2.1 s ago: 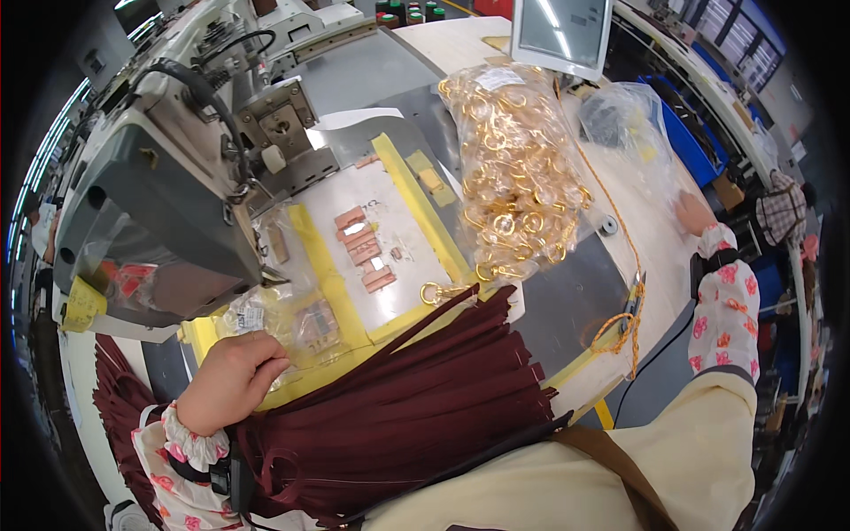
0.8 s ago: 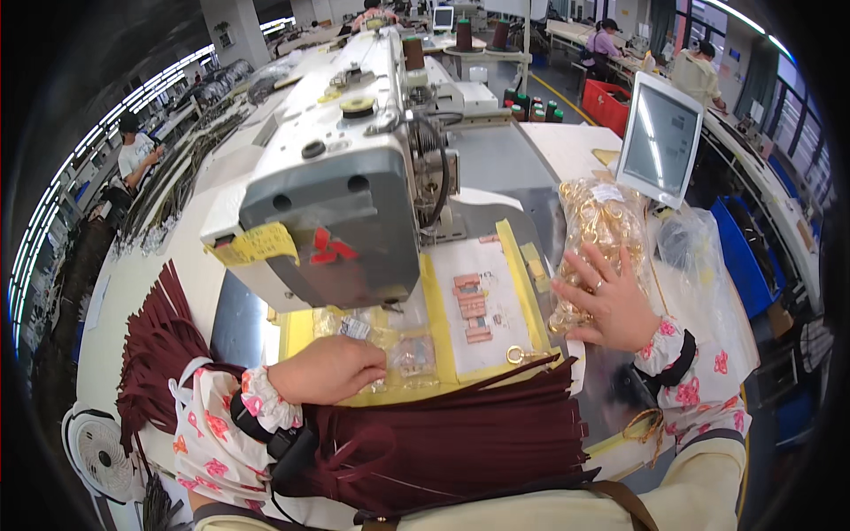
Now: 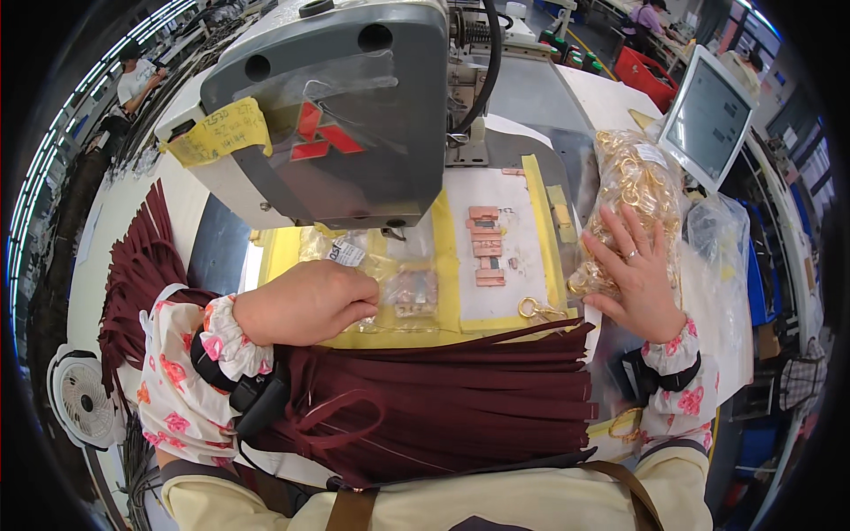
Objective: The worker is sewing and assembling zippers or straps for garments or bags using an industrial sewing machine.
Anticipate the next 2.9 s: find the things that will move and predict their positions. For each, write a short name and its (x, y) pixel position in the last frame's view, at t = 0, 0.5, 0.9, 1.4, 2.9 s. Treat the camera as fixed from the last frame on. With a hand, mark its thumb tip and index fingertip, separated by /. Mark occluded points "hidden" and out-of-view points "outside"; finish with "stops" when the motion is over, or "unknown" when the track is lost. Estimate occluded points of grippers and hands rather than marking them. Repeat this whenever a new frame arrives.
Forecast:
right hand: (595, 299)/(592, 236) (593, 298)/(591, 237) (588, 302)/(590, 240) (583, 302)/(589, 244) (575, 301)/(582, 242)

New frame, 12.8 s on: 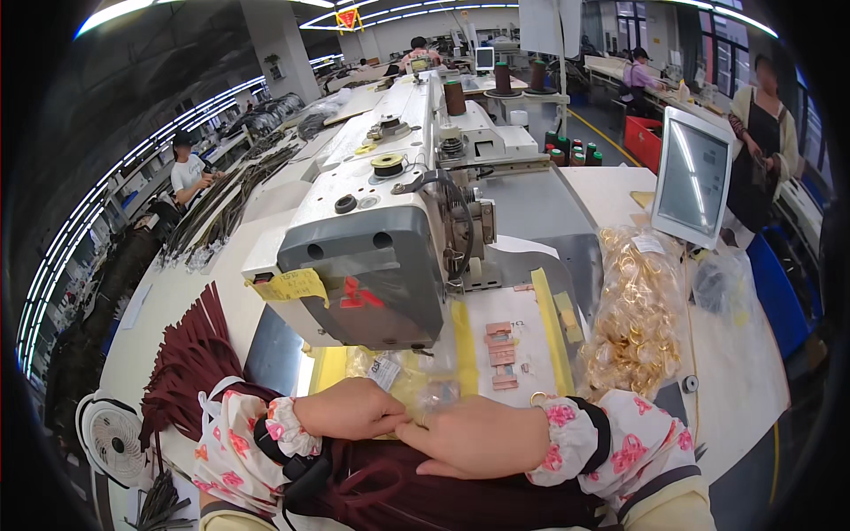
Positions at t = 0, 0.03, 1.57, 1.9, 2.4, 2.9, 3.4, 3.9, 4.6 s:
left hand: (401, 424)/(388, 423) (401, 424)/(390, 423) (400, 413)/(380, 415) (380, 417)/(385, 411) (291, 152)/(299, 149) (362, 137)/(369, 112) (379, 134)/(383, 113) (383, 137)/(378, 118) (373, 140)/(367, 119)
right hand: (425, 470)/(418, 437) (422, 465)/(414, 432) (408, 399)/(414, 391) (412, 408)/(415, 399) stops

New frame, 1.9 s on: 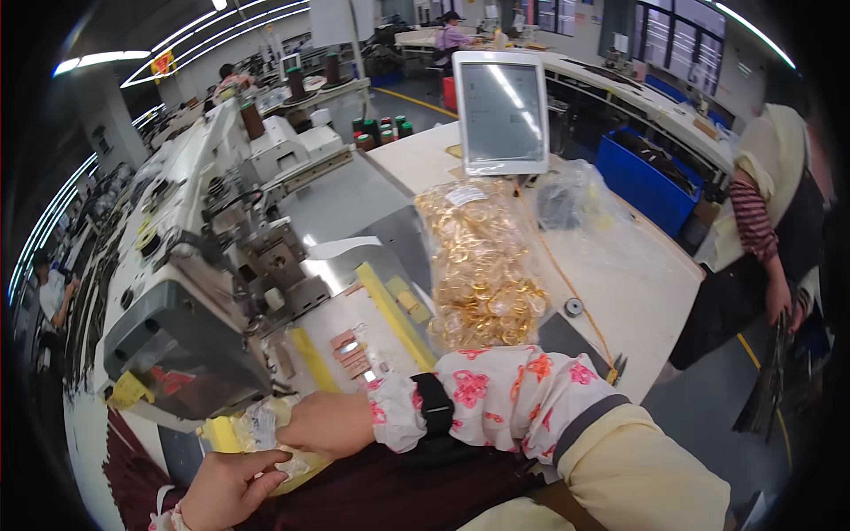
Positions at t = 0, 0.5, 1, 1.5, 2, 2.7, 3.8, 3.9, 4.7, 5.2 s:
small metal bobbin with dark thread: (161, 188) (161, 188) (161, 188) (161, 188) (161, 187) (152, 194) hidden hidden (146, 461) (140, 468)
left hand: (273, 474)/(277, 466) (92, 256)/(101, 248) (143, 212)/(150, 179) (155, 202)/(164, 174) (158, 204)/(160, 181) (153, 210)/(152, 187) (126, 185)/(130, 168) (89, 168)/(99, 163) (139, 449)/(122, 420) (129, 453)/(109, 420)
right hand: (304, 450)/(302, 441) (308, 444)/(308, 438) (307, 444)/(309, 437) (309, 446)/(309, 437) (308, 445)/(309, 437) (310, 446)/(308, 438) (309, 446)/(309, 439) (309, 445)/(310, 438) (324, 436)/(323, 432) (327, 436)/(325, 432)

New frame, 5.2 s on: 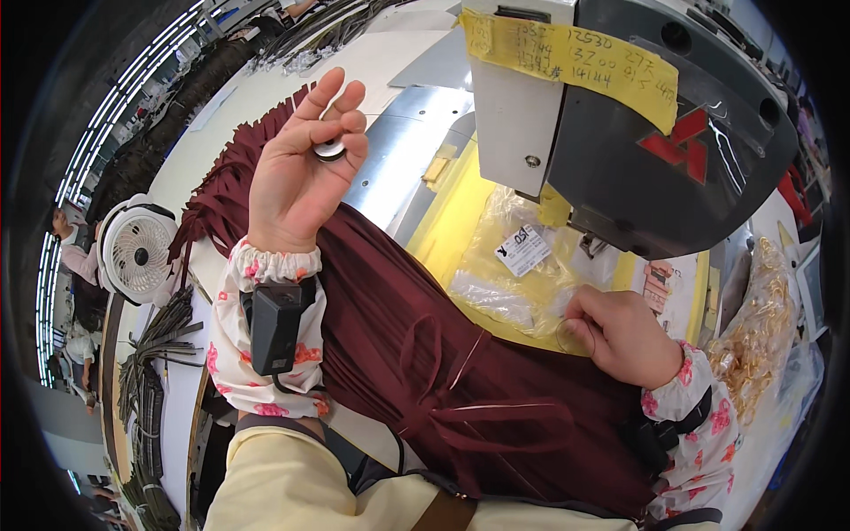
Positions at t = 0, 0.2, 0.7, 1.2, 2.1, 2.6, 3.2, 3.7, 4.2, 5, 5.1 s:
small metal bobbin with dark thread: (329, 149) (309, 155) (313, 152) (331, 139) (331, 154) hidden hidden hidden hidden hidden hidden
left hand: (329, 123)/(340, 72) (314, 115)/(326, 76) (319, 124)/(329, 79) (332, 143)/(339, 82) (337, 135)/(333, 96) (295, 103)/(295, 138) (336, 115)/(293, 152) (338, 110)/(305, 142) stops
right hand: (575, 323)/(580, 319) (576, 322)/(581, 317) (575, 321)/(579, 318) (574, 322)/(579, 316) (559, 311)/(566, 303) (559, 311)/(566, 304) (571, 314)/(579, 306) stops

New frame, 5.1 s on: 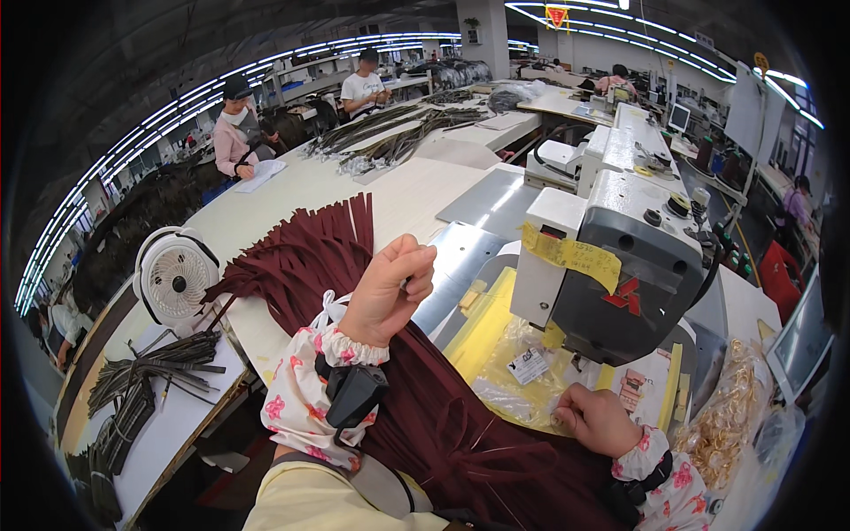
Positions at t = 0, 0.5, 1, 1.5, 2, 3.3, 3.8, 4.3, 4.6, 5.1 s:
round steel bobbin case: (717, 504) (717, 504) (717, 504) (717, 504) (717, 504) (717, 504) (717, 504) (713, 499) (607, 471) (491, 499)

